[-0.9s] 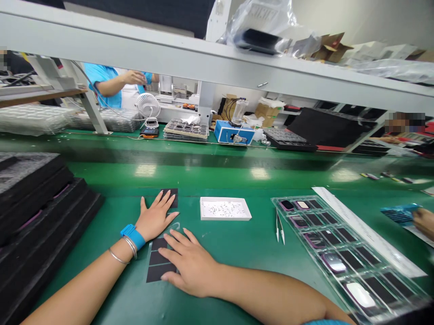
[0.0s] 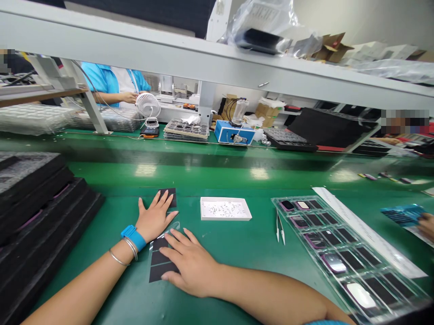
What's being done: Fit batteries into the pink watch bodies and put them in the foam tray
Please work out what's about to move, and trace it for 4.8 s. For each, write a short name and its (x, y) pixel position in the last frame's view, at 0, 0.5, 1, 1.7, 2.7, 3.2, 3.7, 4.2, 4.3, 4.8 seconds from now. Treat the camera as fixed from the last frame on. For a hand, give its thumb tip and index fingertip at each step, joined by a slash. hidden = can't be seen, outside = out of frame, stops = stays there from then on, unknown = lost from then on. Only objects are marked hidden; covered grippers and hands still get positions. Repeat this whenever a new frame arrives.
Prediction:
left hand: (176, 210)/(174, 195) (175, 210)/(171, 195) (170, 209)/(161, 196) (173, 210)/(171, 195) (178, 212)/(178, 197) unknown

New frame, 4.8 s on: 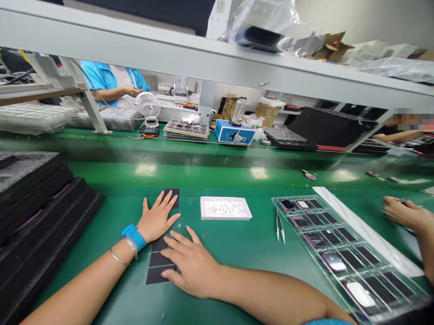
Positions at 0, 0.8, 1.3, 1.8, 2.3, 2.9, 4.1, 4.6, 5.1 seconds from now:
clear sheet of black adhesive pads: (164, 232) (171, 236) (176, 240) (175, 239) (177, 240) (176, 240) (178, 236) stops
pink watch body with attached battery: (311, 176) (311, 176) (311, 176) (311, 176) (311, 176) (311, 176) (311, 176) (262, 153) (236, 140)
right hand: (162, 277)/(160, 254) (167, 277)/(168, 258) (176, 275)/(181, 261) (177, 275)/(182, 262) (181, 271)/(182, 263) (181, 271)/(183, 264) (275, 173)/(284, 171) (284, 173)/(293, 174) (263, 172)/(268, 174)

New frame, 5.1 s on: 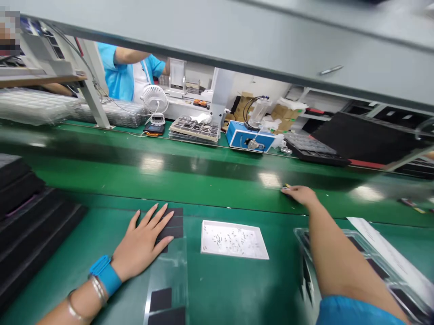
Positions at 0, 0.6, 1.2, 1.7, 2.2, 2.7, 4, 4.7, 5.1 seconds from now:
pink watch body with attached battery: (288, 189) (177, 321) (179, 316) (177, 309) (177, 312) (179, 303) (182, 299) (165, 300) (166, 304)
left hand: (171, 236)/(175, 213) (168, 232)/(178, 226) (176, 292)/(191, 255) (178, 318)/(189, 260) (178, 322)/(187, 253) (180, 314)/(187, 264) (187, 306)/(190, 256) (158, 301)/(172, 253) (161, 295)/(174, 250)
right hand: (282, 189)/(288, 193) (183, 301)/(173, 284) (197, 308)/(184, 294) (187, 301)/(185, 303) (188, 302)/(186, 308) (186, 303)/(186, 306) (196, 283)/(190, 291) outside/(181, 281) (195, 314)/(191, 286)

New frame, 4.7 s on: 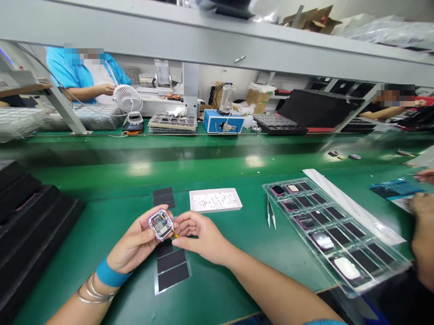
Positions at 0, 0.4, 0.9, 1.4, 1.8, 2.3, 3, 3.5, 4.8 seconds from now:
pink watch body with attached battery: (161, 225) (161, 222) (170, 230) (177, 239) (168, 233) (163, 236) (157, 245) (156, 240) (168, 239)
left hand: (157, 228)/(165, 207) (159, 225)/(165, 205) (168, 237)/(176, 215) (179, 239)/(184, 226) (175, 227)/(174, 222) (161, 238)/(167, 228) (148, 255)/(162, 237) (164, 233)/(168, 227) (178, 229)/(174, 227)
right hand: (172, 246)/(175, 225) (183, 229)/(180, 221) (187, 226)/(184, 223) (181, 226)/(178, 222) (180, 219)/(178, 214) (172, 239)/(171, 241) (168, 242)/(171, 244) (181, 224)/(183, 226) (174, 235)/(182, 226)

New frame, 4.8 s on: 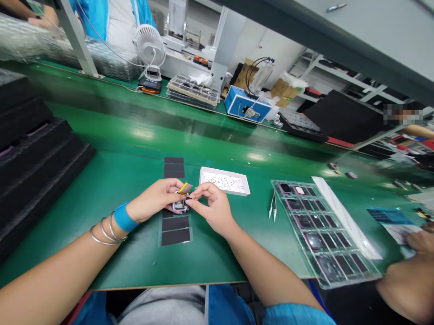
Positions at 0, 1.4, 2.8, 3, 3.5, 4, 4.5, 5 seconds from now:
pink watch body with attached battery: (180, 204) (181, 200) (186, 193) (186, 191) (186, 192) (186, 193) (187, 200) (185, 194)
left hand: (192, 197)/(186, 195) (191, 194)/(187, 191) (185, 193)/(193, 185) (189, 190)/(193, 181) (193, 192)/(196, 185) (194, 193)/(197, 185) (193, 205)/(198, 196) (189, 191)/(192, 183)
right hand: (187, 202)/(195, 196) (187, 201)/(186, 203) (190, 197)/(185, 198) (189, 197)/(186, 195) (185, 201)/(187, 180) (186, 202)/(187, 182) (177, 211)/(178, 184) (180, 207)/(184, 176)

